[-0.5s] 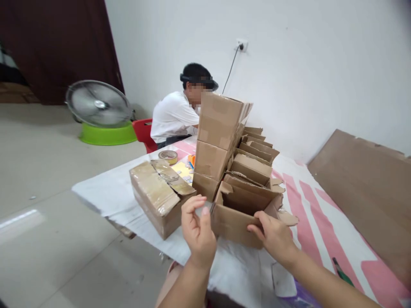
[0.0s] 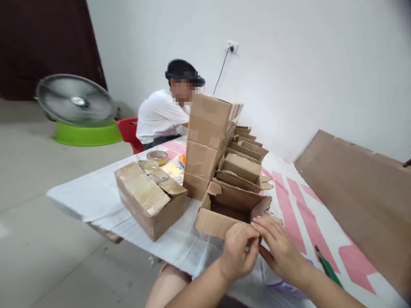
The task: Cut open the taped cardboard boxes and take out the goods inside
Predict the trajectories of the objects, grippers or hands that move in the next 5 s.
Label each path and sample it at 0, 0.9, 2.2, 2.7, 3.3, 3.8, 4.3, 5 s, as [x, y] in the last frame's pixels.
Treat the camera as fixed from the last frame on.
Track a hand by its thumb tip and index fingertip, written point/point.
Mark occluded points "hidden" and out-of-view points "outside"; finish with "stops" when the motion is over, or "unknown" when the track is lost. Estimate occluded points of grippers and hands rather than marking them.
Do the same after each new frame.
small cardboard box with torn flaps: [231, 212] [231, 212] [231, 212] [231, 212] [231, 212] [245, 204] [244, 198] [243, 181]
purple tissue pack: [283, 275] [293, 273] [299, 300] [234, 265] [228, 254] [239, 241] [238, 229] [235, 204]
left hand: [254, 241]/[260, 241] [288, 281]/[292, 269] outside/[297, 278] [211, 279]/[223, 244] [208, 266]/[221, 233] [222, 250]/[232, 223] [223, 235]/[228, 210] [221, 230]/[222, 208]
right hand: [262, 242]/[253, 227] [302, 307]/[295, 267] unknown

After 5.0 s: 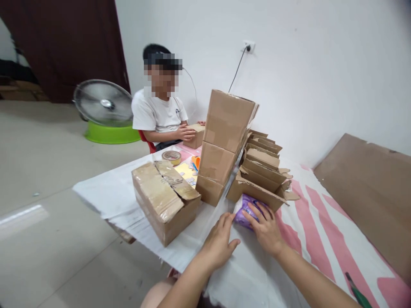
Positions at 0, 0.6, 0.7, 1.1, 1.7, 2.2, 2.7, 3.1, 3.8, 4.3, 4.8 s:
purple tissue pack: [250, 212] [256, 201] stops
taped cardboard box: [166, 198] [166, 198] [166, 198] [166, 202] [295, 264] [324, 276] stops
green utility knife: [357, 292] [357, 292] [357, 292] [357, 292] [357, 292] outside [393, 286] [352, 257] [348, 262] [345, 263] [406, 298]
left hand: [235, 242]/[236, 216] [251, 292]/[258, 257] [252, 302]/[260, 253] unknown
right hand: [252, 222]/[242, 212] [230, 215]/[228, 201] [209, 224]/[212, 198] [171, 230]/[185, 199] outside/[326, 264] outside/[367, 297] [406, 303]/[393, 283] [361, 268]/[336, 248] [354, 270]/[329, 251] [354, 270]/[329, 253] outside/[392, 289]

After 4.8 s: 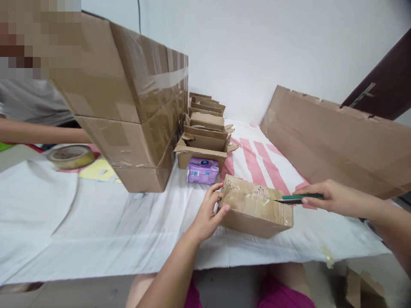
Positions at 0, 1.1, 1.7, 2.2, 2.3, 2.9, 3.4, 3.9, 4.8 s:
green utility knife: [299, 198] [293, 228] stops
right hand: [304, 200]/[295, 195] [297, 208]/[291, 202] [274, 202]/[267, 198] [274, 200]/[266, 197] [274, 200]/[266, 198] [272, 197]/[269, 201] [273, 196]/[267, 198] [269, 196]/[264, 202] [268, 191]/[267, 194]

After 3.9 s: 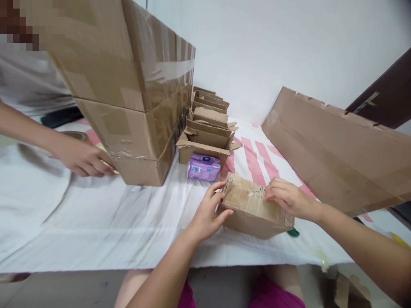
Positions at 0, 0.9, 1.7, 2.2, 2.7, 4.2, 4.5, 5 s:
right hand: [272, 197]/[266, 203] [270, 193]/[269, 195] [271, 195]/[268, 201] [275, 198]/[267, 200] [269, 193]/[266, 197] [269, 196]/[264, 198] [263, 190]/[262, 193] [260, 187]/[262, 190]

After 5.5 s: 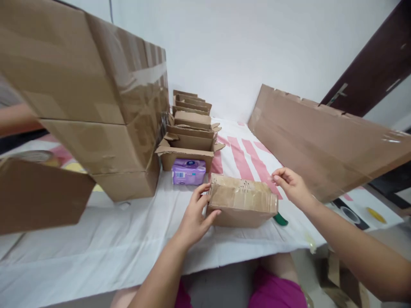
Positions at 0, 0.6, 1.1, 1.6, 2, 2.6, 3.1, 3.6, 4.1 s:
taped cardboard box: [242, 201] [237, 202] [242, 202] [242, 209] [241, 209] [241, 208] [240, 208] [239, 211] [239, 212]
left hand: [216, 209]/[216, 202] [215, 207]/[214, 198] [214, 207]/[215, 201] [214, 208]/[213, 214] [213, 209]/[212, 210] [214, 209]/[215, 198] [215, 209]/[215, 190] stops
right hand: [273, 177]/[273, 178] [308, 238]/[305, 238] [310, 248]/[302, 239] [300, 224]/[300, 224] [279, 197]/[275, 191] [259, 199]/[256, 193] [245, 189]/[242, 185] [219, 184]/[210, 176] [210, 183]/[205, 175]

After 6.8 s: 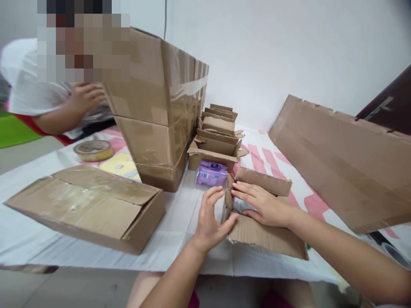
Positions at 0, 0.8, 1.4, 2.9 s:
taped cardboard box: [263, 216] [264, 213] [261, 214] [261, 201]
wet wipes pack with white lid: [243, 204] [243, 204] [243, 204] [261, 200]
left hand: [235, 213]/[227, 195] [235, 212]/[238, 197] [240, 227]/[239, 200] [231, 216]/[226, 216]
right hand: [244, 213]/[232, 194] [281, 218]/[271, 200] [280, 217]/[278, 191] [272, 204]/[267, 185]

